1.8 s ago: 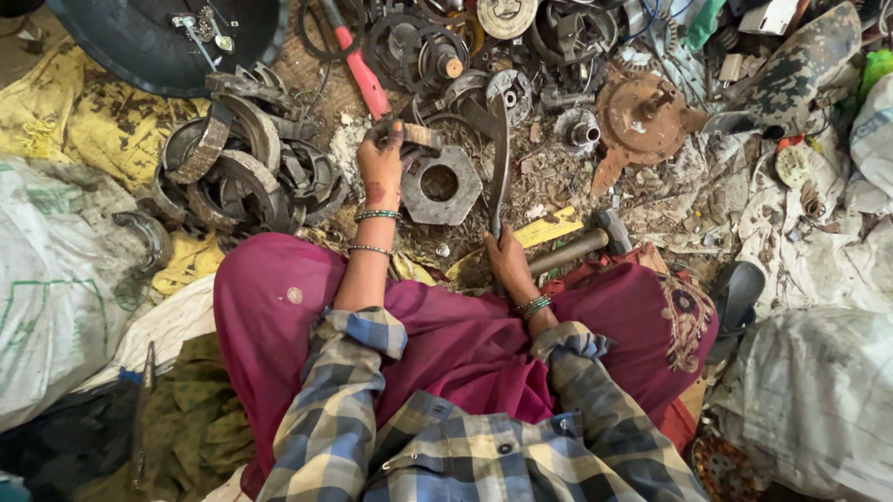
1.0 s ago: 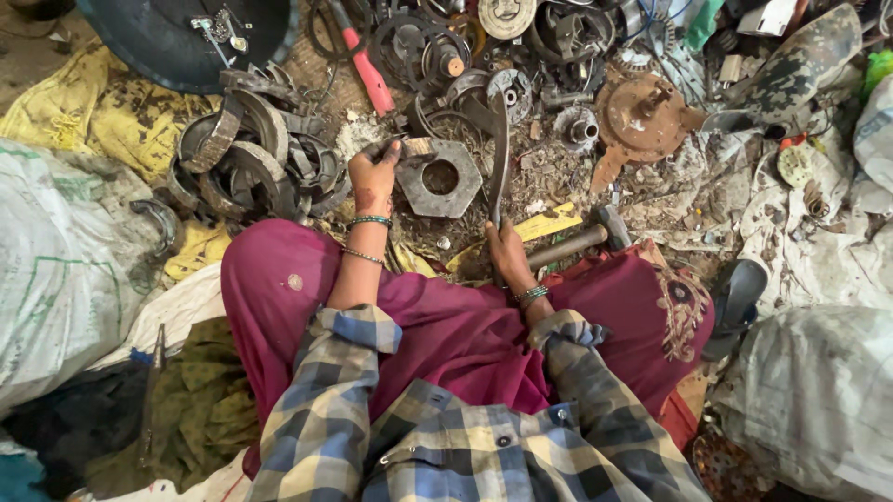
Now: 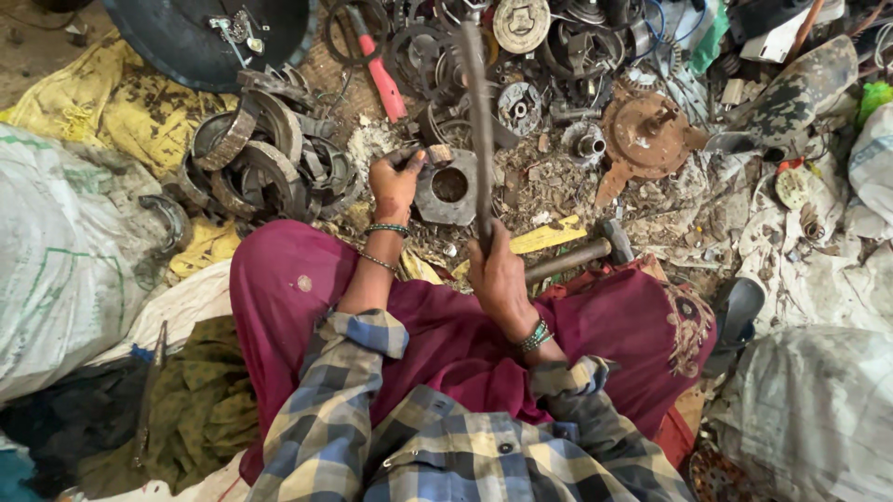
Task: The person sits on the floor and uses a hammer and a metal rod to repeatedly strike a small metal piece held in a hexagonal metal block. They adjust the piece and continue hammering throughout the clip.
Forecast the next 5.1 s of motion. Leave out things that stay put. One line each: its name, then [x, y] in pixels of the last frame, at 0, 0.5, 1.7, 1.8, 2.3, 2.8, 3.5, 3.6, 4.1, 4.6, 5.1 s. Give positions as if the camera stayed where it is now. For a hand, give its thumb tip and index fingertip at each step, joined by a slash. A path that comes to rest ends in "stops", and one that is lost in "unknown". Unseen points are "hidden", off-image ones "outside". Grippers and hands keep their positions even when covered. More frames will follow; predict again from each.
long curved metal bar: [481, 132] [497, 119] [445, 156] [445, 132] [453, 123] [450, 127] [489, 153] [445, 158] [452, 157] [472, 175] [457, 167]
right hand: [474, 247]/[492, 224] [479, 238]/[496, 220] [458, 232]/[470, 220] [465, 234]/[479, 217] [468, 229]/[484, 219] [468, 234]/[485, 218] [476, 237]/[492, 223] [470, 239]/[483, 231] [465, 241]/[479, 229] [475, 246]/[488, 239] [467, 250]/[479, 236]

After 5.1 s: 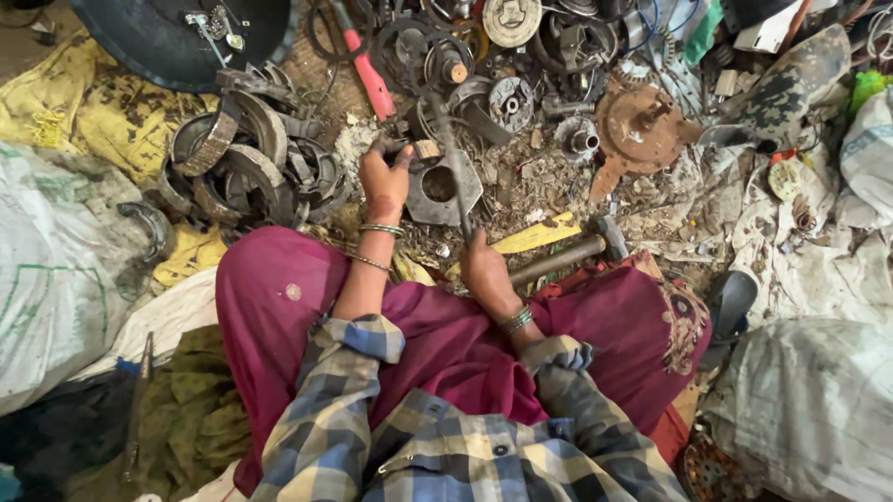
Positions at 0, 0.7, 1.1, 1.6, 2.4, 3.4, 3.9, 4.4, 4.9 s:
long curved metal bar: [452, 162] [481, 136] [456, 164] [446, 159] [560, 108] [476, 136] [448, 146] [452, 165] [451, 167]
right hand: [464, 248]/[476, 233] [477, 242]/[493, 222] [459, 241]/[474, 223] [456, 244]/[470, 233] [492, 230]/[511, 214] [474, 242]/[492, 229] [458, 250]/[475, 234] [454, 235]/[468, 225] [460, 240]/[475, 229]

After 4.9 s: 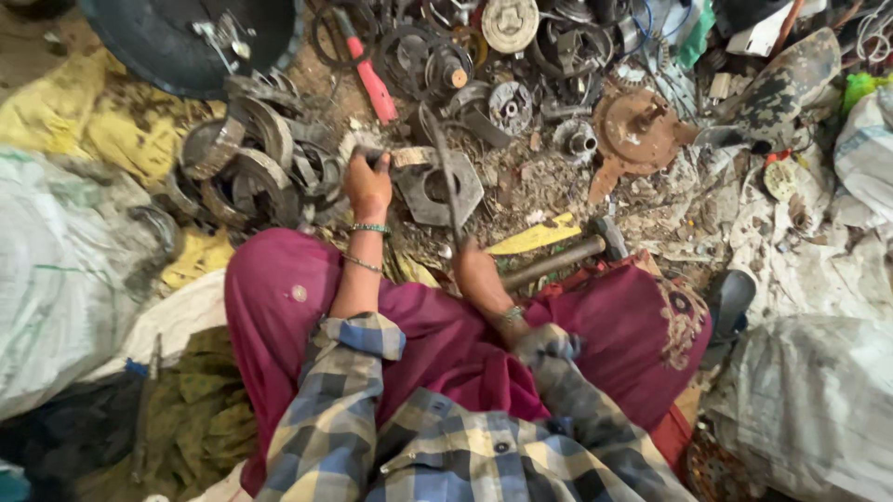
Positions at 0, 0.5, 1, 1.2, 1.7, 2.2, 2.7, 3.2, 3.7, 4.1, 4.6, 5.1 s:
long curved metal bar: [446, 174] [443, 164] [486, 133] [442, 169] [437, 170] [454, 135] [638, 125] [632, 105] [527, 105] [460, 183] [444, 159] [488, 170]
right hand: [457, 246]/[471, 235] [457, 239]/[469, 229] [463, 223]/[475, 217] [450, 252]/[468, 236] [451, 243]/[463, 237] [459, 225]/[475, 216] [481, 203]/[491, 197] [500, 204]/[509, 192] [489, 215]/[499, 207] [458, 249]/[475, 242] [462, 249]/[477, 241] [475, 246]/[487, 239]

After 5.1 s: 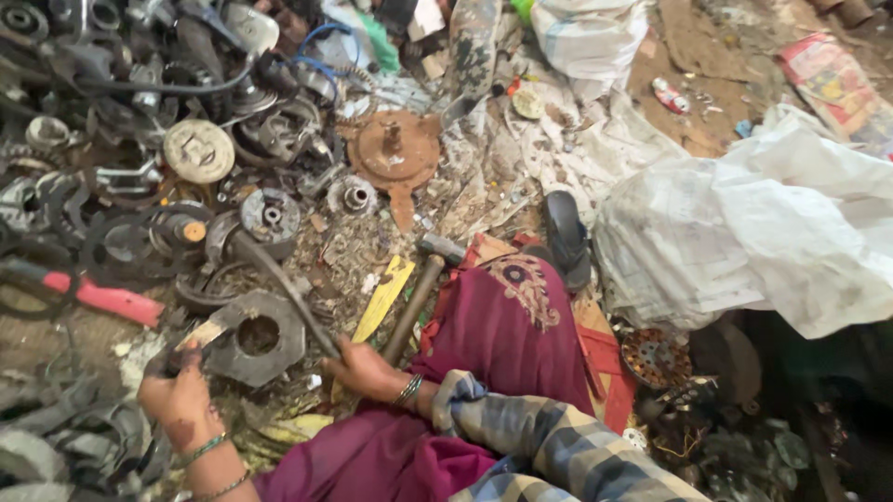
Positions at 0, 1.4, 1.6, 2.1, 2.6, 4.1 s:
long curved metal bar: [289, 291] [293, 270] [288, 310] [293, 297] [281, 276] [258, 327]
curved metal brake shoe: [195, 342] [253, 324] [255, 325] [257, 326] [248, 326] [216, 341]
left hand: [196, 348]/[190, 351] [290, 358]/[277, 352] [282, 359]/[277, 358] [281, 359]/[278, 361] [273, 361]/[278, 360] [217, 353]/[203, 350]

